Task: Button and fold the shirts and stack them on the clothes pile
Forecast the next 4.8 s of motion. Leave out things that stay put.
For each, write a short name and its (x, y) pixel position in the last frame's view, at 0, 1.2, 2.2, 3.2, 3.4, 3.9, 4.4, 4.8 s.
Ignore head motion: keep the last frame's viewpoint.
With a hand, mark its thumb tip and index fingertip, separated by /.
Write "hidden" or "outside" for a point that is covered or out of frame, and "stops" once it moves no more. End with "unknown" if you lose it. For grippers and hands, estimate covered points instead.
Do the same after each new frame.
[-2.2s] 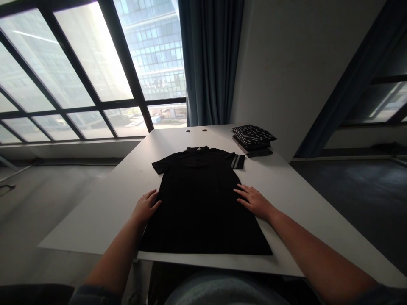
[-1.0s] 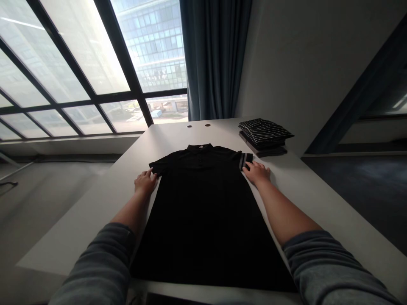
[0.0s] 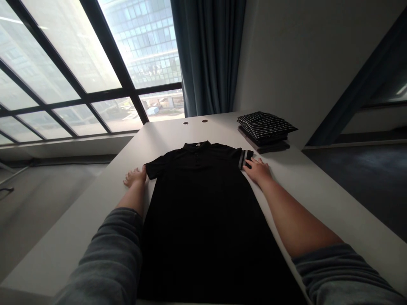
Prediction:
left hand: (146, 167)/(140, 168) (151, 167)/(144, 164) (153, 169)/(145, 160) (160, 162)/(157, 154) (170, 163)/(171, 153) (180, 170)/(179, 164) (172, 185)/(170, 175) (158, 212)/(159, 198)
right hand: (244, 165)/(245, 160) (223, 174)/(217, 168) (237, 165)/(235, 160) (243, 171)/(244, 166) (242, 171)/(243, 166) (241, 172)/(242, 167) (232, 181)/(229, 170) (232, 185)/(229, 174)

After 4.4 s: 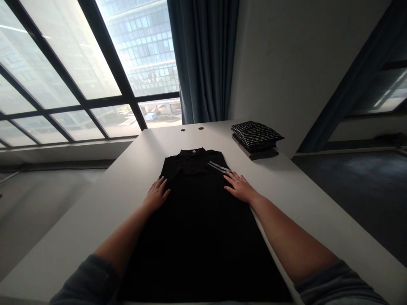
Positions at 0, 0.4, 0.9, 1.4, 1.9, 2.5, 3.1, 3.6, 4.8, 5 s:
black polo shirt: (198, 208) (198, 208) (198, 208) (192, 217) (188, 218) (189, 220) (208, 220) (204, 215) (204, 207) (204, 208)
left hand: (169, 190)/(167, 180) (155, 216)/(156, 202) (140, 259)/(141, 239) (137, 264)/(137, 264) (134, 266)/(134, 260) (138, 262)/(139, 264) (192, 276)/(191, 263) (185, 244)/(188, 227) (185, 244)/(186, 222) (185, 244)/(186, 223)
right hand: (226, 186)/(223, 175) (226, 190)/(223, 179) (220, 194)/(217, 188) (168, 180)/(162, 177) (164, 181)/(157, 182) (169, 171)/(168, 173) (191, 174)/(186, 174) (187, 166)/(183, 162) (179, 162)/(181, 161) (179, 163)/(180, 158)

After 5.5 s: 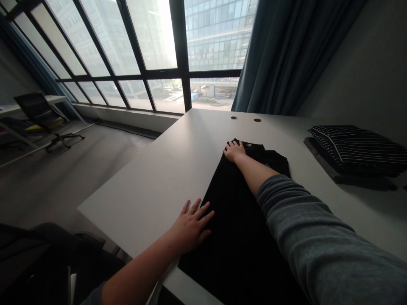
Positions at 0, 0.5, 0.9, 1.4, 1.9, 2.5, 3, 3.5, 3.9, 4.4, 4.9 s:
black polo shirt: (240, 213) (243, 212) (243, 212) (248, 213) (249, 212) (251, 214) (242, 209) (234, 204) stops
left hand: (212, 231)/(216, 212) (229, 222)/(227, 200) (229, 231)/(230, 207) unknown
right hand: (223, 149)/(226, 143) (221, 152)/(225, 146) (222, 148)/(226, 143) (272, 158)/(272, 154) (279, 163)/(275, 161) (279, 164)/(275, 157) (264, 153)/(261, 151) (245, 150)/(249, 147) (241, 154)/(243, 147) (245, 158)/(248, 153) (247, 160)/(248, 158)

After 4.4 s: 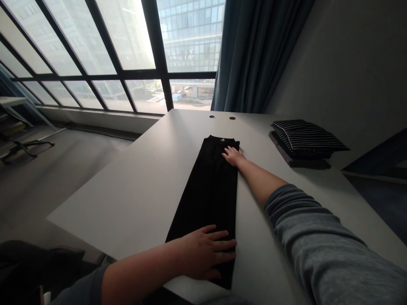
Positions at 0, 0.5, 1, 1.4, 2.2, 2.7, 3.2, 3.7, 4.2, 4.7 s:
left hand: (222, 280)/(237, 256) (231, 281)/(226, 271) (234, 299)/(239, 288) (232, 256)/(237, 240) (237, 259)/(240, 231) (233, 260)/(239, 228) (205, 244)/(217, 221) (176, 256)/(192, 235) (164, 258)/(175, 253) (171, 244)/(174, 242)
right hand: (222, 153)/(225, 149) (223, 155)/(224, 153) (215, 169)/(215, 159) (213, 168)/(213, 158) (219, 160)/(221, 152) (224, 152)/(229, 146) (227, 165)/(224, 157) (244, 259)/(227, 245) (245, 276)/(231, 273) (244, 278)/(231, 272)

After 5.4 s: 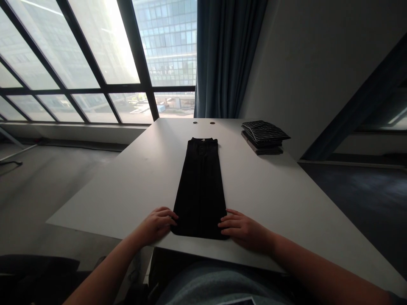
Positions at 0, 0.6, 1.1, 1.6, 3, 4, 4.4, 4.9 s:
black polo shirt: (201, 185) (203, 189) (203, 175) (203, 172) (203, 172) (203, 175) stops
left hand: (168, 226)/(176, 228) (172, 227)/(179, 226) (180, 183)/(181, 183) (183, 177)/(183, 178) (180, 193)/(180, 190) (178, 204)/(181, 203) (176, 210)/(178, 209) (204, 201)/(200, 188)
right hand: (231, 233)/(221, 235) (235, 234)/(228, 233) (227, 185)/(224, 185) (223, 178)/(221, 178) (226, 197)/(225, 196) (227, 208)/(222, 207) (230, 213)/(224, 213) (212, 200)/(211, 188)

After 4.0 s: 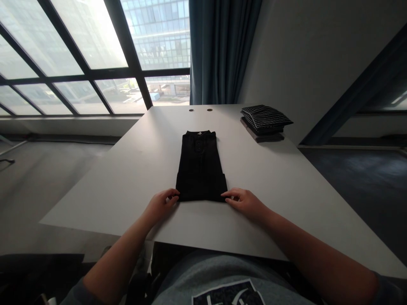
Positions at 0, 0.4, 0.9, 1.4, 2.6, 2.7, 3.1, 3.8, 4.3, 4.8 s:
left hand: (176, 198)/(179, 196) (175, 203)/(176, 203) (203, 193)/(198, 180) (192, 180)/(194, 176) (179, 177)/(180, 175) (180, 177)/(181, 173) (199, 187)/(201, 177) (206, 178)/(204, 178) (205, 178)/(201, 177) (208, 192)/(208, 178)
right hand: (227, 200)/(221, 198) (229, 204)/(223, 205) (211, 192)/(210, 180) (206, 178)/(204, 174) (200, 175)/(199, 178) (201, 173)/(200, 176) (216, 182)/(215, 180) (222, 180)/(222, 180) (223, 178)/(222, 177) (214, 185)/(210, 174)

